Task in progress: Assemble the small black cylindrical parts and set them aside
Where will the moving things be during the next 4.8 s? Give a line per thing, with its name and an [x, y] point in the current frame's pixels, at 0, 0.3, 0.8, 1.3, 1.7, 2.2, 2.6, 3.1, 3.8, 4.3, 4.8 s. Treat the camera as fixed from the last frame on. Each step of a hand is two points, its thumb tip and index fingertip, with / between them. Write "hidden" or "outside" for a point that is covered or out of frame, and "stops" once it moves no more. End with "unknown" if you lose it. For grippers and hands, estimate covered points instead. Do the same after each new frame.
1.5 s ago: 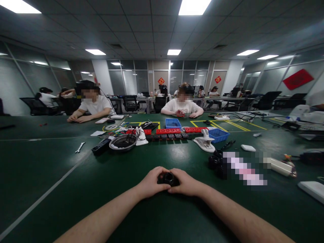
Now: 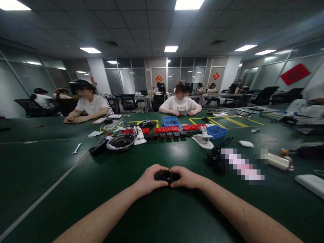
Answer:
right hand: [172, 188]/[170, 180] [165, 182]/[171, 177] [172, 190]/[167, 178] [168, 188]/[172, 178] [169, 193]/[166, 176] [172, 192]/[172, 180] [164, 187]/[172, 175] [171, 190]/[171, 180] [168, 192]/[166, 175] [169, 191]/[168, 180] [165, 189]/[167, 173]

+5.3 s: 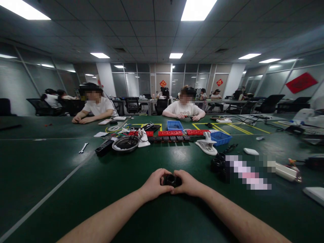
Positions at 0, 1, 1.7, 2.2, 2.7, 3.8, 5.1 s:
right hand: [171, 195]/[175, 183] [176, 196]/[175, 185] [177, 196]/[171, 185] [170, 192]/[175, 182] [176, 193]/[172, 186] [177, 195]/[172, 183] [173, 191]/[169, 180]

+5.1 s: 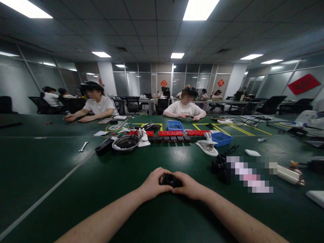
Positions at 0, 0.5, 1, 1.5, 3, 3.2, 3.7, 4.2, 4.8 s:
right hand: [173, 192]/[169, 181] [168, 188]/[173, 180] [174, 194]/[167, 178] [169, 191]/[173, 181] [171, 193]/[169, 178] [174, 195]/[171, 186] [169, 190]/[175, 184] [173, 195]/[170, 185] [167, 190]/[173, 182]

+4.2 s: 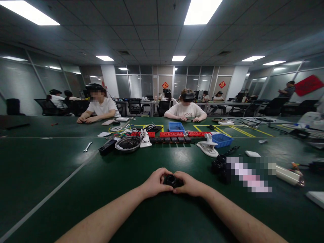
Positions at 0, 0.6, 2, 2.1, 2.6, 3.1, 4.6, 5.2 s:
right hand: [174, 193]/[171, 183] [168, 189]/[174, 181] [175, 192]/[174, 183] [173, 193]/[175, 183] [172, 200]/[171, 181] [172, 193]/[175, 183] [176, 194]/[173, 184] [169, 190]/[175, 182]

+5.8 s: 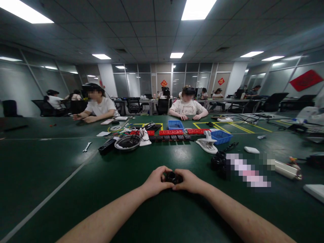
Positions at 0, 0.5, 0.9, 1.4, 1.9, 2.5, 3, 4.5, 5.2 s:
right hand: [174, 190]/[175, 181] [173, 190]/[170, 176] [174, 189]/[175, 180] [171, 190]/[170, 176] [170, 187]/[175, 178] [175, 190]/[173, 180] [169, 185]/[173, 175] [170, 190]/[172, 177] [179, 194]/[176, 177]

